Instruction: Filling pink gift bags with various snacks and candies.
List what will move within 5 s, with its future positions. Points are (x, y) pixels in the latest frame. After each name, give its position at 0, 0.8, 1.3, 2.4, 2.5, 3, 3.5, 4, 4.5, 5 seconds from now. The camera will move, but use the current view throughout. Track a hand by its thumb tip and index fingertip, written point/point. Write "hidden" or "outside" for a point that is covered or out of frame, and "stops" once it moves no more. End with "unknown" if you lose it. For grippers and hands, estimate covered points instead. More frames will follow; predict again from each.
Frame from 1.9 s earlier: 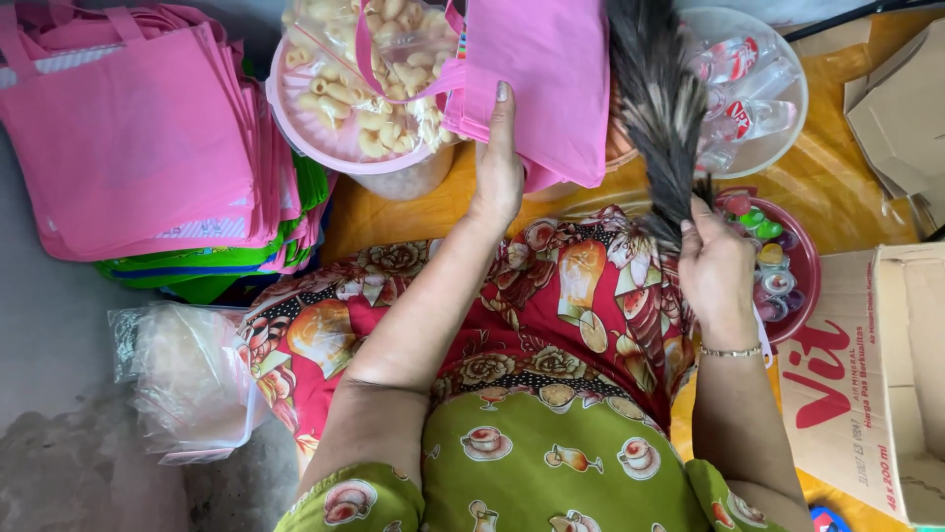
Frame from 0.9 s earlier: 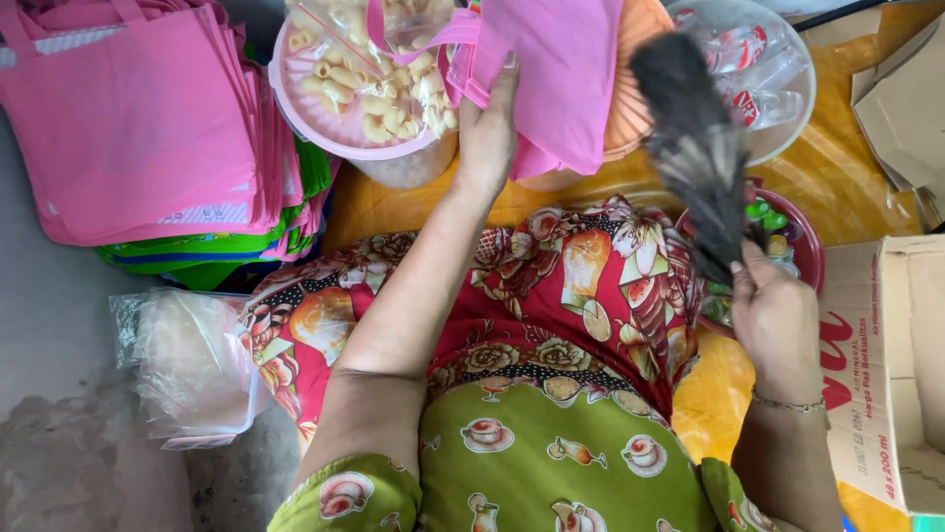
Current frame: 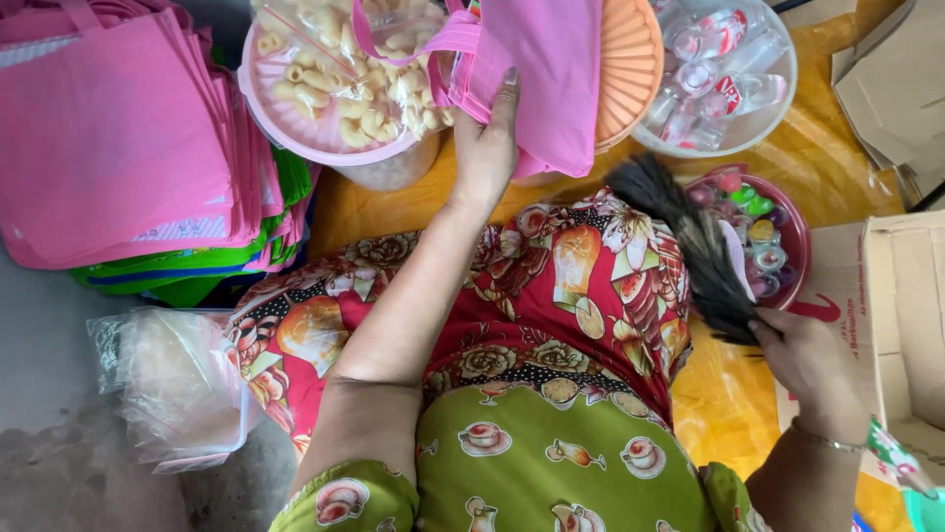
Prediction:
dark feather duster: (727, 296) (732, 265) (728, 251) (734, 239) (716, 264) (716, 311) (515, 234) (530, 215) (540, 217) (540, 217)
pink LOL gift bag: (534, 77) (549, 86) (545, 90) (542, 96) (560, 95) (562, 92) (569, 90) (577, 82) (562, 78) (564, 81)
left hand: (511, 85)/(508, 69) (537, 95)/(535, 122) (527, 95)/(530, 116) (521, 94)/(519, 117) (523, 90)/(520, 122) (533, 52)/(531, 99) (548, 67)/(553, 85) (549, 78)/(542, 111) (554, 93)/(551, 107) (547, 97)/(543, 101)
right hand: (763, 332)/(757, 318) (823, 296)/(824, 300) (699, 264)/(740, 270) (739, 197)/(731, 175) (711, 227)/(699, 206) (710, 279)/(685, 264) (513, 214)/(513, 193) (539, 236)/(537, 192) (811, 302)/(805, 316) (774, 305)/(773, 294)

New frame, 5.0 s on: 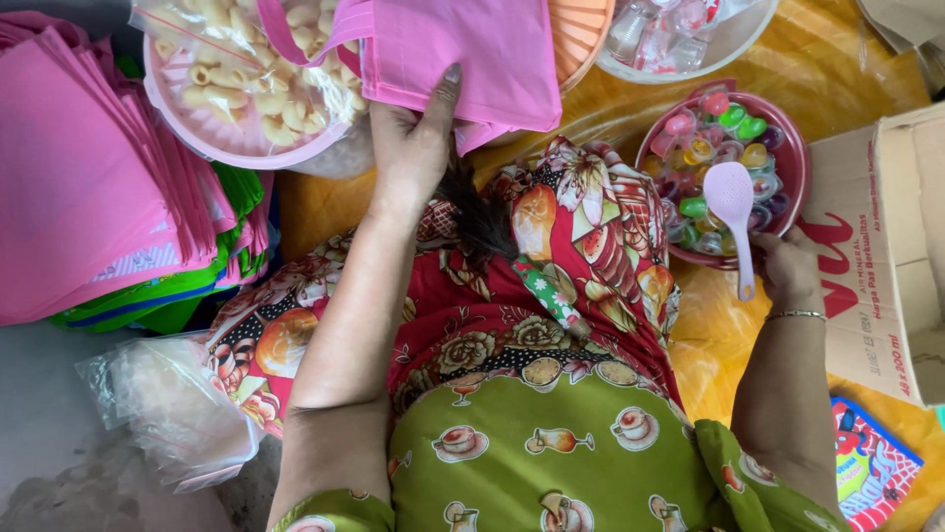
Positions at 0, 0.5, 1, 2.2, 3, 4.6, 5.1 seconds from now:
pink LOL gift bag: (465, 56) (469, 63) (470, 79) (475, 38) (587, 161) outside outside
Vit cardboard box: (893, 259) (895, 249) (878, 295) (904, 337) stops
left hand: (451, 79)/(449, 84) (446, 79)/(449, 101) (448, 83)/(457, 96) (544, 98)/(550, 33) (433, 151)/(472, 16) outside (840, 288)/(857, 284)
right hand: (760, 237)/(758, 226) (858, 248)/(905, 235) (841, 346)/(850, 340) outside (702, 89)/(682, 63) unknown

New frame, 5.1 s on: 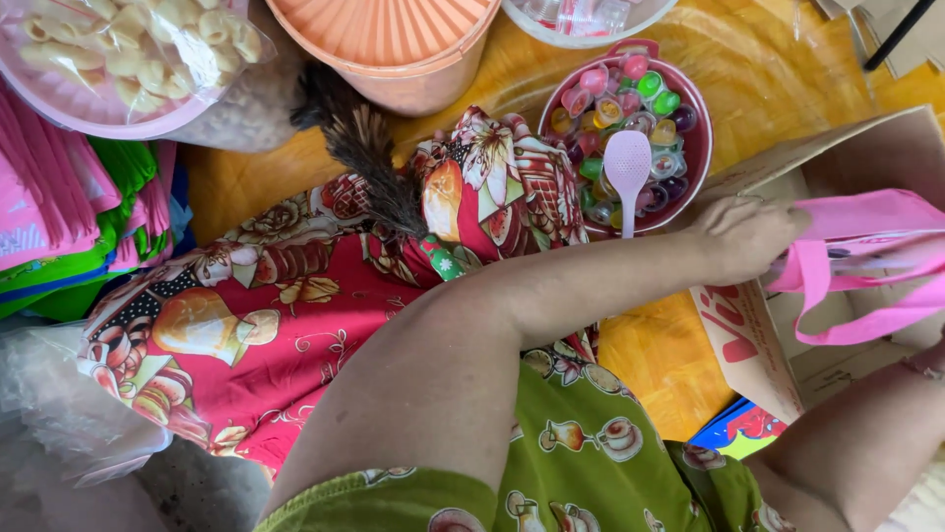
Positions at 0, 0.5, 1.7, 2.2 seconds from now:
pink LOL gift bag: (871, 244) (830, 177) (844, 175) (826, 175)
left hand: (761, 246)/(776, 241) (739, 206)/(741, 198) (732, 210)/(754, 196) (744, 214)/(769, 167)

